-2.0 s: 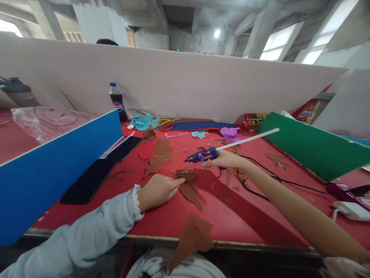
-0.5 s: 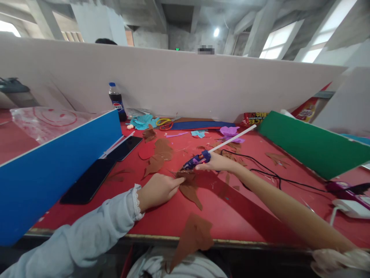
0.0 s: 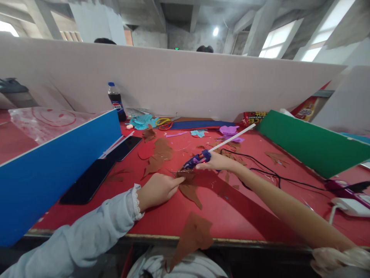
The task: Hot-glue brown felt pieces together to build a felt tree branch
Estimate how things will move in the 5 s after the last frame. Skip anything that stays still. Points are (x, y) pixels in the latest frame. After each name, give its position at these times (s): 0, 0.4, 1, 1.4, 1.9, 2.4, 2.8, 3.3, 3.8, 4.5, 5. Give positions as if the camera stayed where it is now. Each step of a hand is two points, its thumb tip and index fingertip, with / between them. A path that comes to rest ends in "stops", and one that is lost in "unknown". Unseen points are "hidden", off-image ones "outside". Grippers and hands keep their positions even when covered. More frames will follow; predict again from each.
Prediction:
blue hot glue gun: (198, 159) (201, 159) (206, 158) (211, 159) (213, 159) (213, 158) (220, 143) (206, 154) (201, 158) (203, 159) (209, 159)
right hand: (196, 168)/(196, 166) (198, 167)/(198, 165) (202, 167)/(202, 165) (207, 167)/(205, 166) (209, 166)/(207, 164) (211, 166)/(209, 163) (214, 149)/(212, 146) (202, 161)/(203, 161) (199, 166)/(199, 164) (200, 167)/(201, 165) (205, 167)/(203, 164)

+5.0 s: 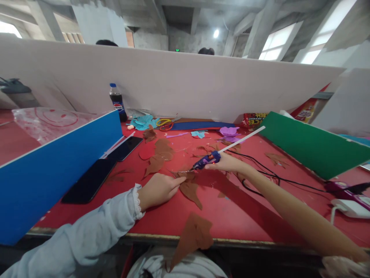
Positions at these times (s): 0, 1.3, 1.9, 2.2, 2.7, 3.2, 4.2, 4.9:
blue hot glue gun: (209, 160) (222, 144) (220, 154) (221, 156) (221, 154) stops
left hand: (177, 186)/(186, 179) (177, 186)/(186, 180) (179, 187)/(186, 185) (178, 183)/(189, 178) (176, 175)/(183, 169) (152, 150)/(154, 150) (175, 151)/(174, 151) (171, 148)/(171, 150)
right hand: (205, 168)/(204, 165) (217, 147)/(219, 149) (216, 160)/(210, 154) (220, 163)/(217, 157) (221, 161)/(221, 157) (222, 159)/(224, 159) (224, 159)/(224, 158) (224, 159)/(227, 154)

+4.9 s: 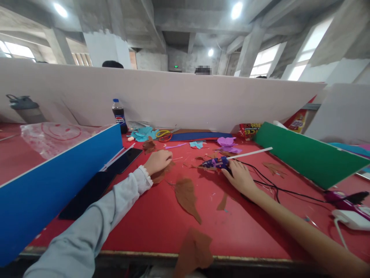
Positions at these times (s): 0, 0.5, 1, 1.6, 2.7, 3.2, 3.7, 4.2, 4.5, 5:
thin wooden toothpick: (177, 158) (181, 184) (178, 182) (180, 187) (173, 182) hidden hidden hidden hidden (179, 186)
left hand: (170, 159)/(170, 161) (174, 183)/(174, 186) (174, 185)/(170, 188) (174, 193)/(173, 194) (167, 186)/(165, 192) (178, 189)/(176, 193) (182, 192)/(181, 196) (184, 192)/(183, 194) (182, 190)/(183, 192) (172, 192)/(173, 194)
right hand: (223, 169)/(226, 164) (225, 170)/(228, 162) (225, 188)/(219, 184) (188, 191)/(183, 181) stops

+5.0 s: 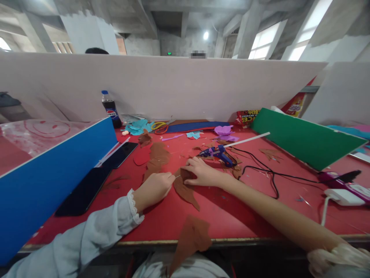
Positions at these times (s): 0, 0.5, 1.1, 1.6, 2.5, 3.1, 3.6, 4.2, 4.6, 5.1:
leaf-shaped brown felt piece: (185, 188) (185, 187) (184, 186) (184, 186) (186, 178) (179, 172) (176, 182) (179, 177) (179, 184) (184, 187)
thin wooden toothpick: (177, 177) (170, 176) (169, 176) (172, 174) (173, 174) (165, 164) (163, 173) (165, 170) (165, 174) (158, 174)
left hand: (170, 183)/(171, 185) (162, 184)/(162, 188) (164, 177)/(163, 176) (169, 174)/(167, 175) (173, 173)/(169, 179) (164, 162)/(162, 168) (163, 168)/(160, 174) (164, 166)/(161, 173) (166, 172)/(161, 179) (160, 162)/(160, 167)
right hand: (185, 184)/(182, 171) (185, 183)/(182, 170) (205, 159)/(206, 164) (212, 154)/(215, 160) (213, 152)/(217, 160) (211, 154)/(214, 161) (211, 155)/(215, 162) (218, 162)/(223, 168) (209, 164)/(214, 169) (193, 170)/(192, 170)

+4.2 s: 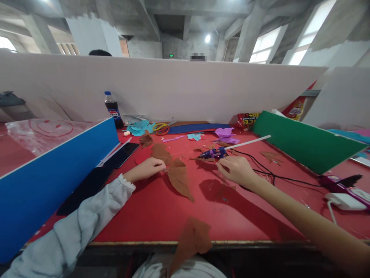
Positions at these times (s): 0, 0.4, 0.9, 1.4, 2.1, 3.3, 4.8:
leaf-shaped brown felt piece: (180, 178) (180, 185) (185, 188) stops
thin wooden toothpick: (166, 171) (166, 175) (159, 175) (154, 174) hidden hidden hidden
left hand: (166, 167)/(162, 174) (167, 173)/(162, 180) (161, 163)/(161, 168) (149, 169)/(152, 171) (166, 157)/(167, 159) (181, 150)/(180, 146) (166, 176)/(172, 174)
right hand: (219, 164)/(224, 170) (210, 165)/(215, 171) (194, 171)/(193, 171) (186, 172)/(188, 172) (187, 170)/(187, 171) (186, 174)/(187, 175) (184, 171)/(184, 170)

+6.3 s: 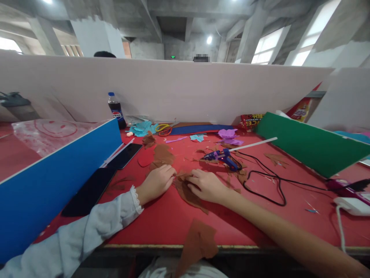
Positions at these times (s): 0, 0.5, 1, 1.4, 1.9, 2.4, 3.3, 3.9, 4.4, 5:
left hand: (174, 177)/(175, 178) (175, 177)/(175, 179) (175, 179)/(176, 181) (171, 176)/(177, 177) (170, 181)/(180, 180) (173, 184)/(183, 180) (172, 189)/(184, 180) (178, 178)/(179, 177) (180, 178)/(179, 179) (182, 186)/(179, 184)
right hand: (191, 185)/(189, 184) (191, 185)/(189, 184) (191, 184)/(190, 184) (191, 184)/(190, 184) (191, 183)/(190, 184) (191, 183)/(189, 182) (225, 161)/(229, 158) (216, 161)/(215, 157) (215, 162)/(213, 157) (215, 164)/(211, 158)

